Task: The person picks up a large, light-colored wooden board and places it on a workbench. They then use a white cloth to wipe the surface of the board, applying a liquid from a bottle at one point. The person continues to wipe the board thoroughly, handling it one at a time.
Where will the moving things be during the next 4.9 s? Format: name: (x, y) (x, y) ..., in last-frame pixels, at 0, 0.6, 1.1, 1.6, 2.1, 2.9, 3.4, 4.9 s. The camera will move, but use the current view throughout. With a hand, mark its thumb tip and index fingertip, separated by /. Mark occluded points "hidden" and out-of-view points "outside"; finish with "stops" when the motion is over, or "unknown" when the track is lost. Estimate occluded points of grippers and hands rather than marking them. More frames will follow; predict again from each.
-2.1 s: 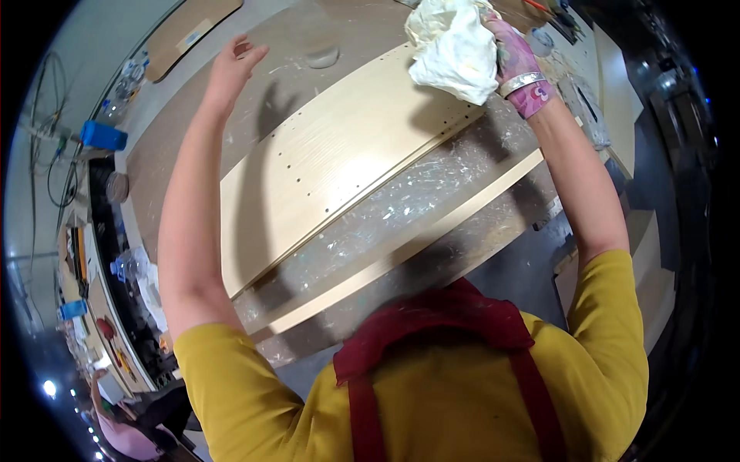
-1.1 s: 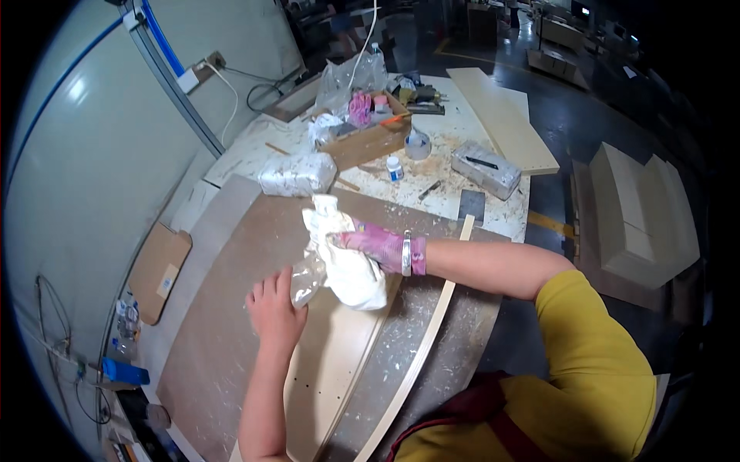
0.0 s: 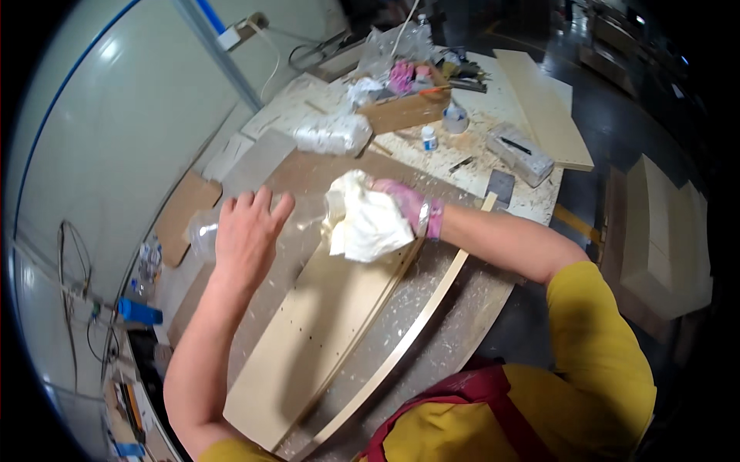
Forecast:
white cloth: (364, 219) (361, 225) (359, 229) (361, 223) (316, 273) (413, 279) (511, 157) (519, 165)
clear plastic bottle with white cap: (254, 229) (274, 243) (266, 218) (265, 231) stops
large light wooden board: (407, 337) (407, 337) (407, 337) (407, 337) (379, 365) (392, 339) (406, 335) (414, 322)
left hand: (261, 226)/(280, 203) (278, 250)/(291, 222) (279, 224)/(252, 216) (259, 275)/(242, 256) (325, 441)/(308, 428) (322, 429)/(300, 420) (322, 434)/(304, 438) (327, 435)/(310, 433)
right hand: (361, 184)/(345, 193) (358, 187)/(345, 198) (355, 191)/(345, 202) (357, 187)/(344, 197) (358, 318)/(331, 301) (453, 247)/(445, 231) (507, 165)/(509, 159) (506, 164)/(505, 155)

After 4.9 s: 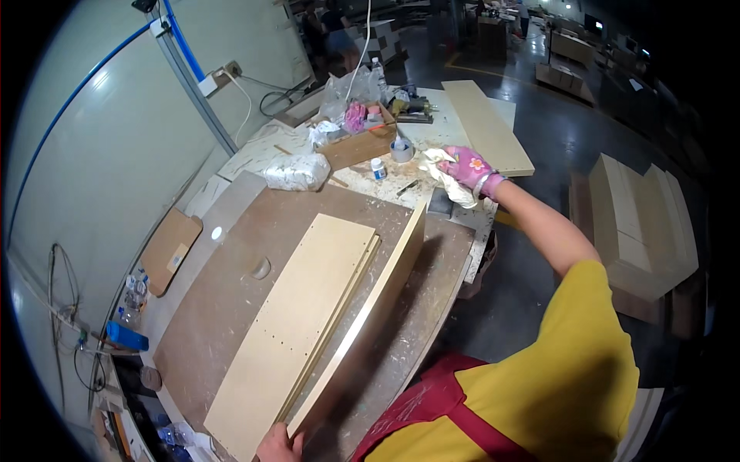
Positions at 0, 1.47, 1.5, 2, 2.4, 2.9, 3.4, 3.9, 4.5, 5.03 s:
white cloth: (446, 176) outside outside (307, 347) (357, 234) (392, 193) (401, 214) (416, 241) (444, 236) (448, 224)
large light wooden board: (368, 318) (349, 334) (345, 329) (327, 367) (336, 335) (349, 321) (357, 307) (358, 312) (398, 345) (387, 362)
left hand: (302, 431)/(285, 431) outside outside/(241, 461) (265, 437)/(239, 432) (289, 399)/(273, 407) (298, 413)/(279, 419) (297, 417)/(283, 423) (300, 420)/(286, 427) outside/(341, 449) outside
right hand: (434, 176)/(434, 170) outside (251, 459)/(247, 452) (332, 360)/(313, 354) (386, 240)/(370, 229) (406, 185)/(402, 180) (414, 220)/(405, 215) (416, 231)/(410, 222) (439, 249)/(436, 254) (433, 239)/(431, 240)

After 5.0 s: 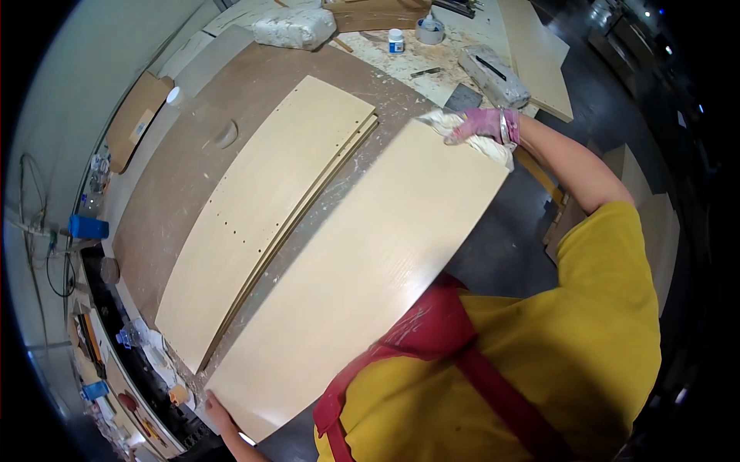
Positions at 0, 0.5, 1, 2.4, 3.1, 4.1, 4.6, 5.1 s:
white cloth: (468, 132) (423, 100) (290, 226) (302, 176) (465, 100) (403, 69) (402, 90) (448, 95)
large light wooden board: (353, 271) (299, 244) (291, 277) (291, 252) (317, 230) (325, 222) (326, 222) (301, 220)
left hand: (205, 387)/(213, 392) (173, 417)/(176, 397) (179, 418)/(174, 394) (237, 321)/(217, 321) (250, 335)/(230, 341) (267, 310)/(247, 316) (265, 312)/(245, 316) (241, 293)/(222, 289)
right hand: (446, 142)/(440, 143) (423, 108)/(415, 91) (327, 251)/(298, 234) (314, 205)/(309, 190) (458, 72)/(463, 73) (426, 97)/(417, 79) (411, 101)/(410, 88) (462, 61)/(454, 55)

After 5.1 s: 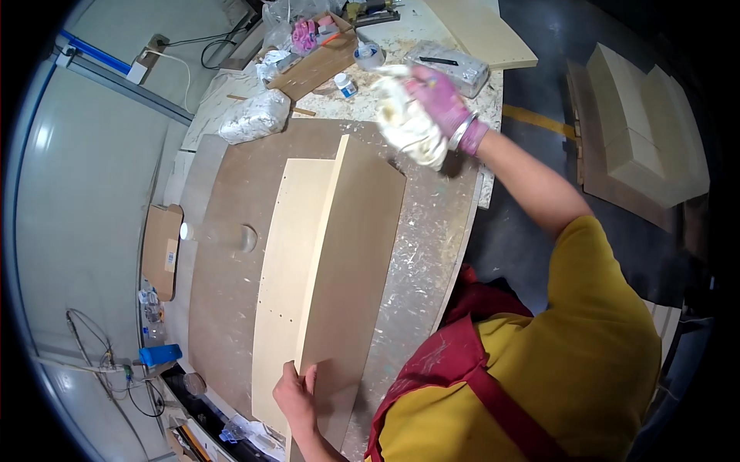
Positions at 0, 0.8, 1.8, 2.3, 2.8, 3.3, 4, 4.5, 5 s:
white cloth: (407, 121) (394, 187) (433, 153) (405, 175) (394, 151) (357, 189) (440, 190) (441, 170) (263, 319)
large light wooden board: (341, 289) (337, 301) (341, 326) (352, 349) (383, 325) (363, 353) (398, 334) (392, 328) (386, 324)
left hand: (315, 369)/(297, 371) (313, 374)/(297, 378) (342, 354)/(321, 353) (345, 370)/(325, 364) (368, 324)/(351, 326) (340, 380)/(329, 386) (423, 372)/(414, 360) (428, 357)/(400, 343) (302, 388)/(281, 382)
right hand: (400, 83)/(391, 80) (380, 167)/(378, 166) (436, 140)/(424, 137) (413, 179)/(410, 172) (384, 115)/(366, 115) (390, 165)/(354, 164) (468, 187)/(440, 177) (430, 172)/(420, 164) (303, 332)/(295, 324)

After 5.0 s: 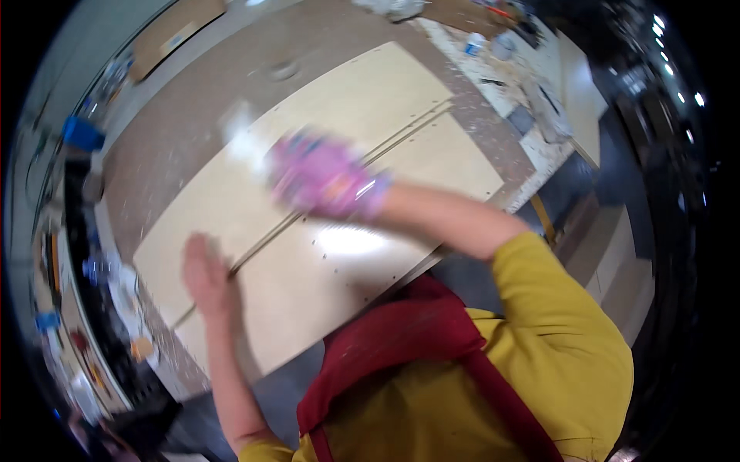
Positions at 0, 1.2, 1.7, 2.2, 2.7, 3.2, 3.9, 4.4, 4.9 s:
white cloth: (254, 144) (383, 73) (316, 144) (260, 183) (478, 97) (406, 94) (361, 106) (363, 109) (359, 116)
clear plastic bottle with white cap: (273, 42) (273, 42) (273, 42) (273, 42) (273, 42) (269, 41) (311, 102) (306, 100) (288, 76)
left hand: (221, 258)/(203, 236) (193, 237)/(180, 219) (195, 236)/(182, 216) (197, 235)/(183, 215) (196, 232)/(182, 213) (272, 54)/(233, 47) (278, 116)/(307, 89) (270, 104)/(311, 86) (266, 76)/(302, 65)
right hand: (289, 191)/(285, 177) (390, 127)/(386, 108) (353, 135)/(337, 118) (314, 168)/(303, 149) (489, 81)/(475, 80) (419, 85)/(394, 82) (372, 97)/(353, 96) (376, 98)/(357, 94) (383, 99)/(352, 94)

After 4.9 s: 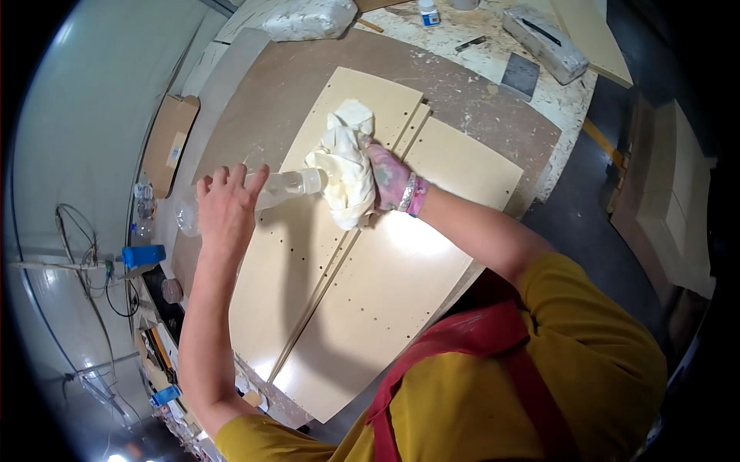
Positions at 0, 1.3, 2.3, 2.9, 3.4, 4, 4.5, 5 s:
white cloth: (345, 167) (289, 191) (362, 112) (331, 58) (369, 84) (393, 76) (316, 256) (274, 318)
clear plastic bottle with white cap: (245, 196) (221, 161) (221, 161) (221, 161) (221, 161) (221, 161) (221, 161) hidden
left hand: (236, 196)/(258, 168) (239, 180)/(218, 183) (285, 214)/(270, 203) (283, 215)/(269, 204) (317, 153)/(297, 142) (316, 150)/(298, 143) (279, 172)/(270, 159) (240, 315)/(229, 308)
right hand: (359, 138)/(328, 150) (326, 233)/(312, 219) (374, 127)/(363, 99) (345, 74)/(350, 61) (383, 108)/(375, 88) (403, 90)/(402, 74) (359, 247)/(333, 229) (309, 332)/(288, 319)

